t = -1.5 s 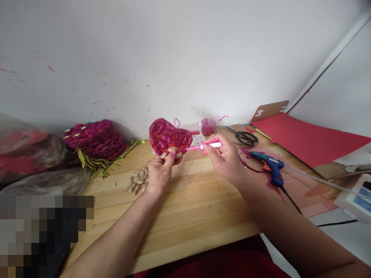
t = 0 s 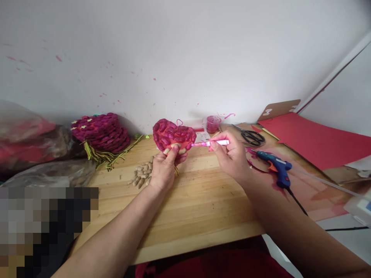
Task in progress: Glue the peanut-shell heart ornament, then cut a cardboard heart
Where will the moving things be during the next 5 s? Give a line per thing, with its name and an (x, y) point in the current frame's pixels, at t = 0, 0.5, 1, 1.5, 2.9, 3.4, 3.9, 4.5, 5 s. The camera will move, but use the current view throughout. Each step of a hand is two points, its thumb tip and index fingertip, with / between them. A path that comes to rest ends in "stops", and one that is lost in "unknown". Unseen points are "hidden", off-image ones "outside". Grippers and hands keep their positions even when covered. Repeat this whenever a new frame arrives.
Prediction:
left hand: (181, 144)/(179, 148) (185, 151)/(184, 149) (186, 151)/(184, 149) (185, 150)/(185, 150) (184, 148)/(184, 149) (182, 147)/(182, 147) (180, 145)/(181, 145) stops

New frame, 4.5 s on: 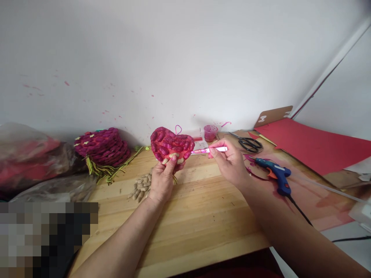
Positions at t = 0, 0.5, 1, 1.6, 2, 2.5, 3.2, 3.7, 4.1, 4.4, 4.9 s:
magenta peanut-shell heart ornament: (172, 146) (172, 146) (171, 147) (172, 147) (172, 147) (172, 146) (178, 146) (179, 147) (179, 147) (176, 147) (173, 147)
white and pink brush pen: (209, 151) (210, 151) (208, 151) (204, 158) (204, 157) (205, 155) (207, 154) (205, 158) (205, 159) (204, 159) (207, 154)
left hand: (177, 156)/(177, 157) (177, 156)/(177, 157) (178, 157)/(178, 156) (179, 157)/(179, 157) (178, 157)/(179, 157) (178, 157)/(179, 156) (183, 161)/(184, 160) (183, 161)/(184, 160) (184, 162)/(184, 162) (182, 160)/(183, 161) (178, 157)/(177, 157)
right hand: (211, 149)/(211, 149) (211, 149)/(212, 150) (209, 152)/(209, 153) (205, 157)/(205, 157) (206, 156)/(205, 157) (207, 155)/(207, 155) (208, 154)/(208, 156) (205, 160)/(203, 161) (204, 159)/(204, 161) (204, 159)/(205, 161) (209, 152)/(210, 153)

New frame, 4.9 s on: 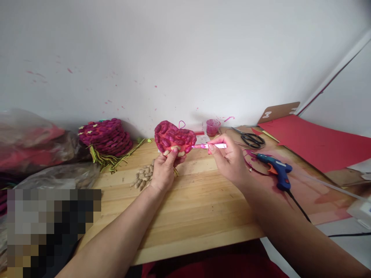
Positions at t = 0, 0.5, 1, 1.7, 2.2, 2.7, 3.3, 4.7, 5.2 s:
white and pink brush pen: (209, 146) (212, 143) (209, 145) (216, 140) (216, 143) (215, 144) (215, 144) (214, 144) (209, 147)
right hand: (211, 144)/(211, 146) (212, 143)/(213, 144) (212, 141)/(213, 143) (218, 137)/(218, 138) (218, 141)/(218, 142) (216, 144)/(217, 143) (216, 141)/(216, 143) (215, 146)/(214, 144) (212, 147)/(211, 148)

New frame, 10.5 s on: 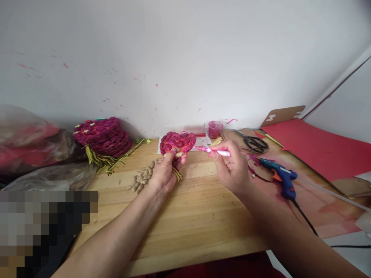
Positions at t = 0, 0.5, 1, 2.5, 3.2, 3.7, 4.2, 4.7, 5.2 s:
white and pink brush pen: (212, 151) (211, 151) (210, 152) (203, 159) (208, 155) (210, 152) (211, 151) (211, 152) (216, 152)
right hand: (213, 152)/(212, 152) (213, 151)/(212, 151) (211, 154)/(210, 154) (206, 162)/(201, 160) (208, 158)/(205, 157) (211, 154)/(209, 155) (213, 151)/(211, 152) (213, 153)/(211, 153) (215, 151)/(214, 151)

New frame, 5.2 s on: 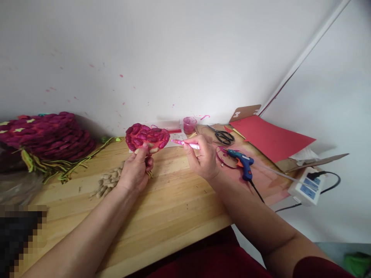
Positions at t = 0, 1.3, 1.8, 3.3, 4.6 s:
magenta peanut-shell heart ornament: (147, 137) (147, 129) (152, 145) (142, 138) (144, 135)
white and pink brush pen: (186, 144) (202, 131) (202, 115) (176, 137) (177, 143)
left hand: (149, 142)/(148, 148) (154, 142)/(157, 148) (154, 156)/(157, 162) (151, 150)/(155, 152) (154, 152)/(155, 154)
right hand: (185, 144)/(184, 144) (202, 127)/(205, 128) (200, 112)/(202, 114) (175, 134)/(177, 134) (176, 145)/(175, 143)

